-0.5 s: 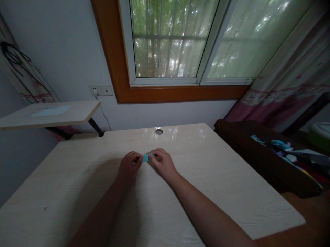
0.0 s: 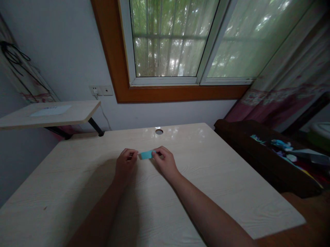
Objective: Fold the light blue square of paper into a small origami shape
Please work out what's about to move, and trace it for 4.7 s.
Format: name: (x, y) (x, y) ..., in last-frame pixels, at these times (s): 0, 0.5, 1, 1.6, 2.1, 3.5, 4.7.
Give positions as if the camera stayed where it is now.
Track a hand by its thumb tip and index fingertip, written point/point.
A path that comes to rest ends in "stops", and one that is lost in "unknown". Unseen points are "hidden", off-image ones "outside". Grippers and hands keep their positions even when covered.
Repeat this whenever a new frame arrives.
left hand: (137, 153)/(139, 154) (145, 160)/(146, 162) (143, 158)/(144, 162) (140, 155)/(141, 159) (138, 154)/(139, 158) (144, 157)/(145, 151) (138, 152)/(140, 154)
right hand: (154, 153)/(153, 155) (149, 159)/(147, 158) (158, 150)/(156, 151) (154, 152)/(152, 151) (156, 150)/(155, 153) (151, 155)/(149, 155) (151, 156)/(147, 154)

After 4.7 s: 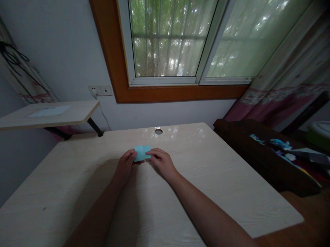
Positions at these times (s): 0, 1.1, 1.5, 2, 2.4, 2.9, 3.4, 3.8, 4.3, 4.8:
left hand: (137, 152)/(139, 154) (144, 160)/(145, 155) (144, 159)/(145, 157) (142, 157)/(143, 157) (141, 156)/(142, 156) (143, 157)/(143, 158) stops

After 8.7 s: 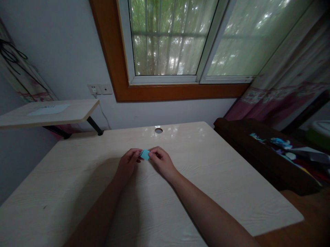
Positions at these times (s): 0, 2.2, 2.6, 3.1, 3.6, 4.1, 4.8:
left hand: (139, 152)/(143, 152) (143, 156)/(139, 146) (139, 152)/(136, 145) (139, 152)/(136, 146) (142, 155)/(140, 147) (142, 156)/(142, 152) (140, 154)/(139, 152)
right hand: (150, 154)/(150, 156) (149, 156)/(152, 145) (152, 154)/(156, 143) (154, 152)/(158, 142) (153, 151)/(155, 144) (149, 155)/(148, 152) (151, 154)/(150, 149)

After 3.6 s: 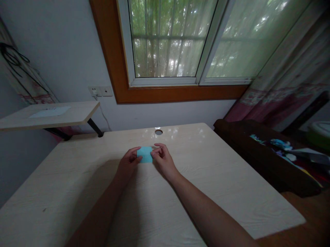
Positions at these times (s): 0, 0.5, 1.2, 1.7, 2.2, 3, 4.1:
left hand: (142, 157)/(141, 149) (142, 157)/(143, 153) (141, 155)/(140, 153) (145, 159)/(138, 146) (144, 158)/(139, 147) (141, 156)/(141, 160) (142, 156)/(138, 148)
right hand: (153, 153)/(155, 145) (150, 157)/(149, 153) (151, 156)/(151, 150) (149, 159)/(153, 144) (151, 156)/(157, 144) (149, 158)/(153, 148) (149, 158)/(153, 147)

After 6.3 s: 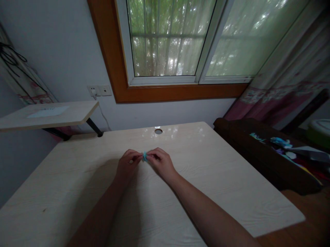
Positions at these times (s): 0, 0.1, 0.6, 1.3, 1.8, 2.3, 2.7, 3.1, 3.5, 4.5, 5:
left hand: (142, 157)/(143, 156) (142, 157)/(143, 157) (142, 158)/(143, 158) (144, 160)/(145, 159) (146, 162)/(146, 155) (144, 159)/(142, 156) stops

